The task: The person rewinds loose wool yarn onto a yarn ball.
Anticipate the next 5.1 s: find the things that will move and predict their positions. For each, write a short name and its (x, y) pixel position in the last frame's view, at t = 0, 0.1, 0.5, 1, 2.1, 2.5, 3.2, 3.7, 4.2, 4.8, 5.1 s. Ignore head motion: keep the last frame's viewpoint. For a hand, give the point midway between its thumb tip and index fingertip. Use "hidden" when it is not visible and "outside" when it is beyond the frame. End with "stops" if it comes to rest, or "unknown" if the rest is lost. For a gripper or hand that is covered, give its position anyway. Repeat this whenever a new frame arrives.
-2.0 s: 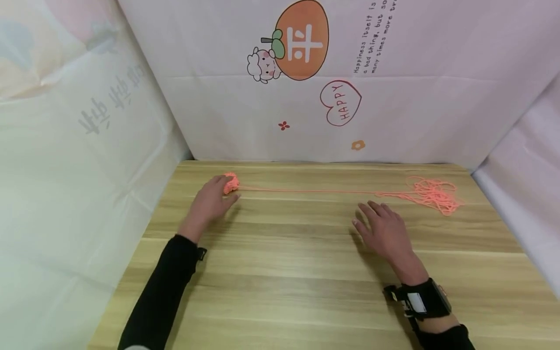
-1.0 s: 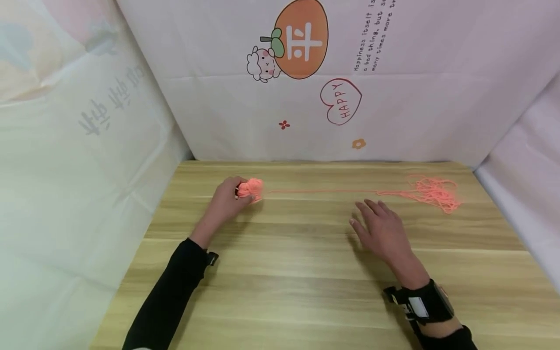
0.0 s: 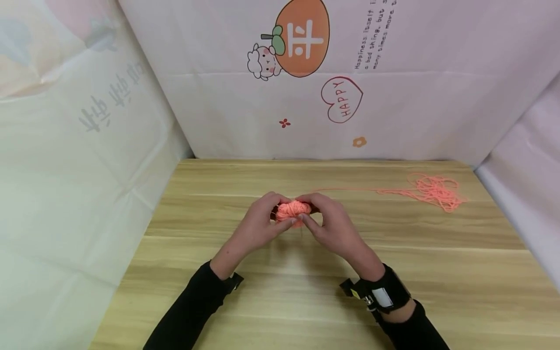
coral yarn ball: (293, 212) (294, 213) (295, 214) (287, 204) (303, 233) (305, 231) (293, 206) (285, 197) (286, 203) (290, 216) (293, 221)
left hand: (300, 215) (301, 216) (302, 215) (290, 201) (306, 231) (305, 229) (292, 208) (285, 200) (288, 206) (296, 215) (300, 221)
right hand: (302, 210) (303, 211) (304, 210) (300, 220) (319, 211) (315, 212) (304, 216) (303, 221) (302, 222) (309, 217) (311, 215)

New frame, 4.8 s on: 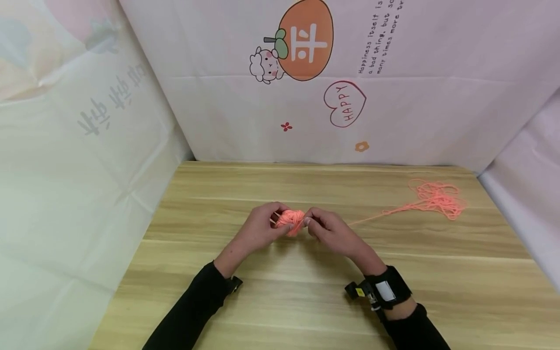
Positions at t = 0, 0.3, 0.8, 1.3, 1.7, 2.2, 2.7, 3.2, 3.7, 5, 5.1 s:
coral yarn ball: (291, 222) (294, 227) (299, 234) (303, 238) (301, 228) (295, 215) (289, 204) (293, 213) (297, 226) (303, 227) (302, 225)
left hand: (298, 221) (301, 226) (304, 234) (306, 236) (302, 227) (296, 215) (289, 209) (293, 216) (302, 227) stops

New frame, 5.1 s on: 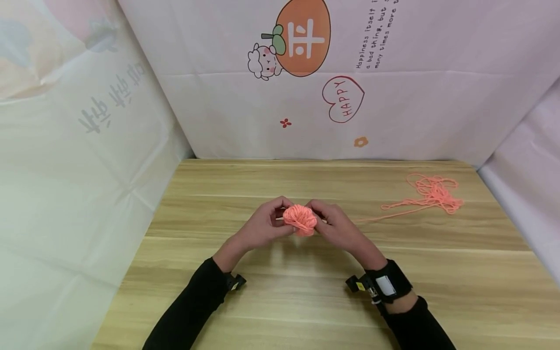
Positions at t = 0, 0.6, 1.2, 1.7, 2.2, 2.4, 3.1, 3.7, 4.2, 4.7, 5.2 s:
coral yarn ball: (300, 220) (287, 202) (291, 210) (297, 225) (306, 235) (307, 234) (300, 215) (290, 204) (293, 213) (296, 223) (303, 237)
left hand: (302, 221) (290, 204) (291, 214) (301, 226) (309, 236) (309, 234) (303, 218) (293, 207) (296, 215) (300, 225) (304, 238)

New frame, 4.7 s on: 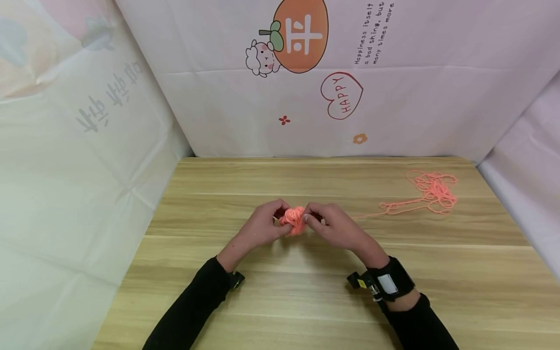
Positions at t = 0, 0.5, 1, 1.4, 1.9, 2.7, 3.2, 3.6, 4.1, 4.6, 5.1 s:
coral yarn ball: (294, 220) (301, 234) (304, 238) (304, 230) (298, 215) (286, 201) (290, 210) (293, 220) (301, 232) (307, 233) (302, 216)
left hand: (298, 222) (302, 234) (305, 238) (304, 231) (300, 216) (288, 204) (292, 212) (297, 222) (302, 232) (306, 233) (303, 219)

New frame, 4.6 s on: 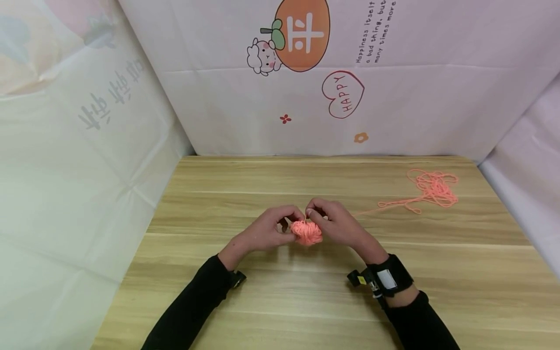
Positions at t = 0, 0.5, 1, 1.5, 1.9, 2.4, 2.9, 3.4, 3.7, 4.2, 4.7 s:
coral yarn ball: (306, 231) (302, 214) (293, 200) (291, 201) (294, 212) (300, 226) (307, 231) (303, 218) (299, 208) (292, 200) (291, 204)
left hand: (306, 231) (303, 218) (294, 203) (292, 204) (297, 212) (303, 226) (306, 229) (303, 217) (299, 210) (292, 203) (292, 207)

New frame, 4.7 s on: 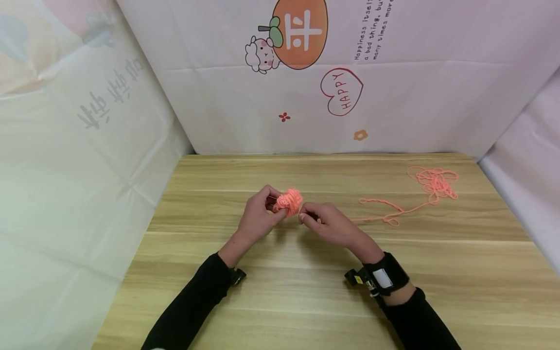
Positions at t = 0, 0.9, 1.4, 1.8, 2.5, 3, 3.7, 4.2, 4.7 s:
coral yarn ball: (290, 202) (302, 227) (304, 230) (304, 223) (292, 198) (290, 199) (294, 213) (300, 227) (303, 231)
left hand: (291, 205) (303, 227) (305, 229) (304, 221) (292, 200) (290, 201) (297, 213) (303, 225) (305, 229)

